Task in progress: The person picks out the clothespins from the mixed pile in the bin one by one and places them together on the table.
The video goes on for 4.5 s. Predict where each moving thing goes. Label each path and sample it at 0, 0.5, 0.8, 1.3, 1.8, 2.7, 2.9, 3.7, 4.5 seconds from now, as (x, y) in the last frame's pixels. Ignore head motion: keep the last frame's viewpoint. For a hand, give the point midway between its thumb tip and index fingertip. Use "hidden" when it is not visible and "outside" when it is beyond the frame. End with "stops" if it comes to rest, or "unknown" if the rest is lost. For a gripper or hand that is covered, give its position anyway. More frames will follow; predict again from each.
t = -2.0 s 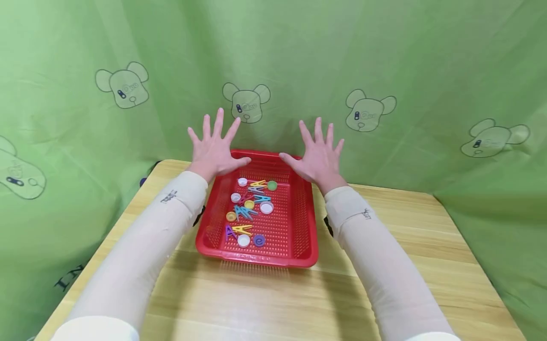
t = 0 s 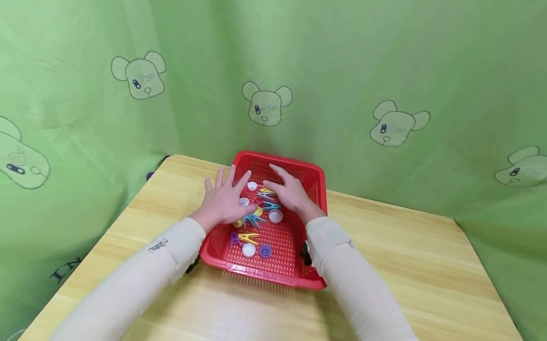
right hand: (280, 172) (282, 171) (286, 164) (286, 162) (284, 168) (279, 188) (278, 192) (277, 201) (279, 203)

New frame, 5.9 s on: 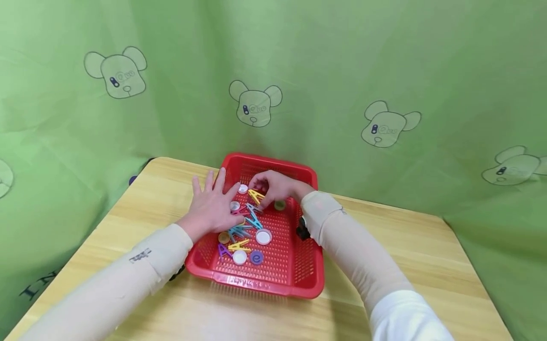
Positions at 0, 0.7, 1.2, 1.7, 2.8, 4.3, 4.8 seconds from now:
yellow clothespin: (256, 196) (258, 188) (265, 179) (280, 177) (313, 181) (343, 197) (346, 207)
right hand: (268, 198) (270, 190) (276, 183) (291, 180) (323, 185) (353, 200) (356, 210)

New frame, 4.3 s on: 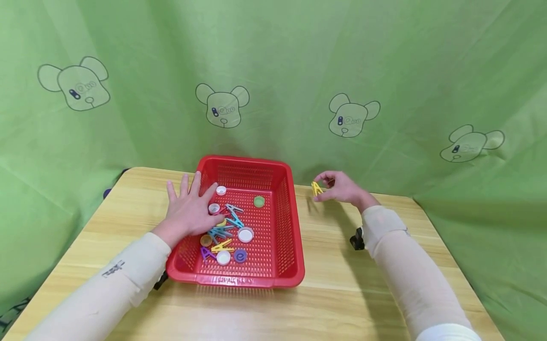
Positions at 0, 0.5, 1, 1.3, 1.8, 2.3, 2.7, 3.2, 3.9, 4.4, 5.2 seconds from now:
yellow clothespin: (317, 189) (321, 198) (320, 203) stops
right hand: (328, 191) (332, 200) (331, 204) (330, 206) (328, 207) (328, 207) (331, 202) (326, 187) (308, 172) (289, 166) (265, 163)

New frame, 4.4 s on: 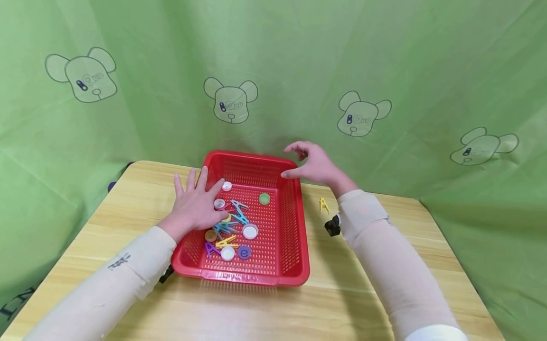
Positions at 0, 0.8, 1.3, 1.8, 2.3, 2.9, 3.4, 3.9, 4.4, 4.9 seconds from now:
right hand: (297, 164) (272, 161) (261, 171) (256, 181) (255, 192) (252, 201) stops

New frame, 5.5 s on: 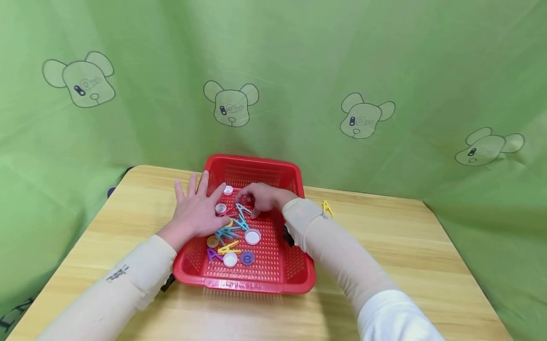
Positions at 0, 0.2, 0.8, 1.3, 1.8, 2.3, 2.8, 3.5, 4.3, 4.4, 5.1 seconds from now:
pale blue-white clothespin: (243, 210) (242, 208) (240, 202) (242, 197) (247, 189) (257, 183) (268, 180) (286, 179) (304, 182) (305, 182) (320, 188)
right hand: (256, 209) (256, 207) (253, 200) (257, 196) (261, 188) (271, 183) (283, 182) (301, 181) (318, 184) (320, 185) (333, 190)

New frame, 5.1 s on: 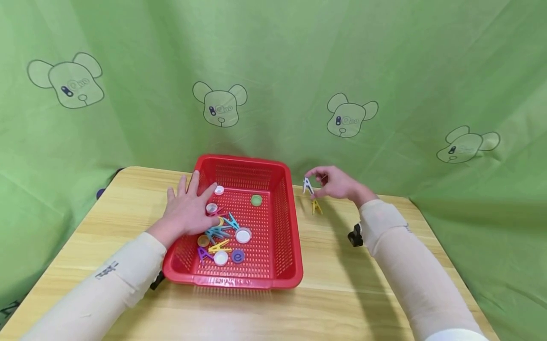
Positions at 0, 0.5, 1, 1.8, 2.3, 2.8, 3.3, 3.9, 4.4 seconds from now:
pale blue-white clothespin: (308, 186) (315, 189) (322, 193) (329, 199) (331, 203) stops
right hand: (321, 188) (329, 191) (335, 196) (343, 200) (344, 204) (345, 206) stops

